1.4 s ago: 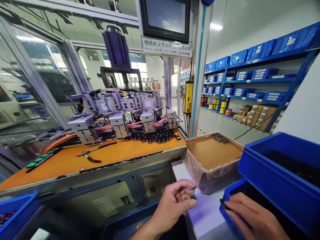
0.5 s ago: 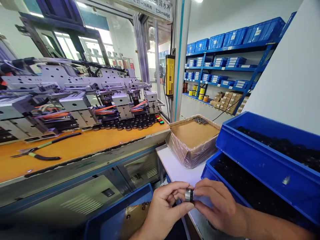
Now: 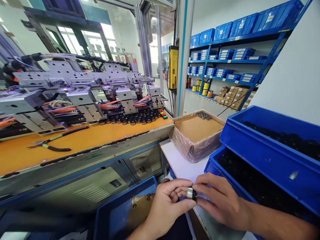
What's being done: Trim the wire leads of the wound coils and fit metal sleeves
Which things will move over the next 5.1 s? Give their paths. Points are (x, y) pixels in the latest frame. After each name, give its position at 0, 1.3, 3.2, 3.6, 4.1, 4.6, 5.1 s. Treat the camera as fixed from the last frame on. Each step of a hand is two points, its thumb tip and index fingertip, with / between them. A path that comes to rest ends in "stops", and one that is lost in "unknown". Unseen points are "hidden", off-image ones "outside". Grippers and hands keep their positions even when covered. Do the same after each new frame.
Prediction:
metal ring core: (190, 193) (192, 190) (175, 185) (190, 190) (189, 191) (192, 194) (193, 195)
black plastic end cap: hidden hidden (205, 177) (194, 190) (193, 192) (195, 193) (193, 191)
left hand: (197, 206)/(194, 185) (195, 199)/(189, 181) (183, 195)/(181, 179) (199, 203)/(195, 184) (198, 206)/(194, 183) (201, 209)/(194, 185) (196, 202)/(194, 191)
right hand: (200, 195)/(193, 189) (201, 198)/(194, 187) (209, 184)/(204, 183) (201, 194)/(195, 197) (199, 194)/(194, 188) (201, 200)/(194, 190) (201, 196)/(192, 192)

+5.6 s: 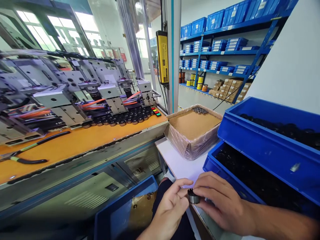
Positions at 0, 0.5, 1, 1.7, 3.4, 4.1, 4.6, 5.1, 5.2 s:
metal ring core: (194, 199) (194, 197) (154, 150) hidden hidden hidden hidden hidden hidden
metal ring core: hidden hidden hidden hidden (180, 157) (183, 199) stops
left hand: (189, 201)/(193, 183) (190, 202)/(192, 191) (154, 154)/(154, 153) (136, 124)/(137, 119) (186, 160)/(185, 154) (195, 214)/(190, 191) (195, 217)/(190, 190) (193, 216)/(187, 188) (192, 215)/(187, 189)
right hand: (200, 200)/(194, 196) (201, 197)/(194, 195) (197, 195)/(193, 176) (224, 164)/(217, 161) (225, 157)/(223, 157) (195, 204)/(189, 206) (198, 201)/(190, 196) (195, 202)/(189, 197) (195, 201)/(187, 194)

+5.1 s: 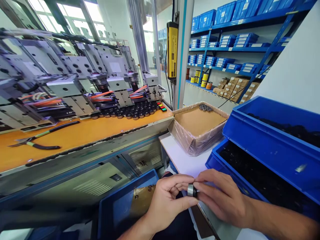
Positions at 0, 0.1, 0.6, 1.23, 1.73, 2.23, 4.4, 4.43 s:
metal ring core: (190, 190) (190, 190) (189, 191) (189, 190) (189, 192) (190, 196) (172, 184) (174, 185)
black plastic end cap: (195, 191) (194, 191) (194, 192) (194, 192) (193, 193) (194, 198) hidden hidden
left hand: (199, 206)/(195, 180) (198, 205)/(194, 181) (198, 205)/(194, 181) (198, 204)/(193, 180) (198, 206)/(194, 181) (201, 213)/(198, 186) (181, 196)/(177, 177) (183, 197)/(179, 178)
right hand: (202, 193)/(196, 187) (202, 192)/(194, 185) (201, 192)/(194, 186) (203, 192)/(194, 187) (201, 193)/(194, 188) (202, 203)/(193, 193) unknown

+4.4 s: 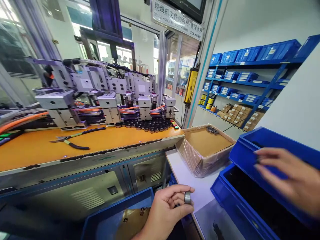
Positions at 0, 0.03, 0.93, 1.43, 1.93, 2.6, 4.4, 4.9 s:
metal ring core: (187, 198) (189, 199) (202, 204) (203, 209) (208, 216) (208, 207) hidden hidden
left hand: (196, 210)/(192, 191) (198, 212)/(194, 192) (210, 222)/(207, 197) (212, 227)/(207, 202) (211, 225)/(210, 208) (208, 213)/(208, 197) (209, 132)/(208, 129) (215, 134)/(214, 131)

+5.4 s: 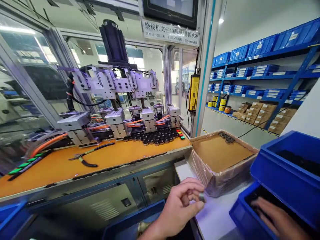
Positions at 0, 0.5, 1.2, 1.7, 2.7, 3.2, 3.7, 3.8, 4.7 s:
metal ring core: (202, 198) outside outside outside outside outside outside outside outside
left hand: (206, 206)/(206, 194) outside outside outside outside outside outside outside outside
right hand: (257, 212)/(248, 206) outside outside outside outside outside outside outside outside

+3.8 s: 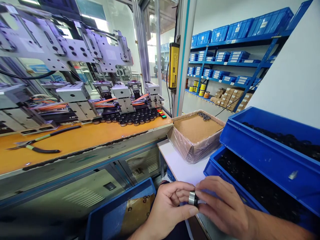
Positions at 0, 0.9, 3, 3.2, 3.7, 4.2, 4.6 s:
metal ring core: (191, 199) (193, 201) (164, 194) (174, 199) (186, 200) (185, 205) (184, 205)
black plastic end cap: hidden hidden hidden (203, 185) (191, 200) (189, 206) (190, 207)
left hand: (200, 215)/(196, 190) (202, 220)/(198, 193) (175, 212)/(170, 187) (185, 218)/(180, 191) (197, 217)/(191, 191) (196, 229)/(190, 195) (196, 230)/(189, 196)
right hand: (202, 204)/(196, 195) (199, 208)/(196, 199) (262, 127)/(258, 128) (211, 181)/(205, 180) (201, 203)/(190, 196) (199, 206)/(189, 201) (197, 208)/(190, 201)

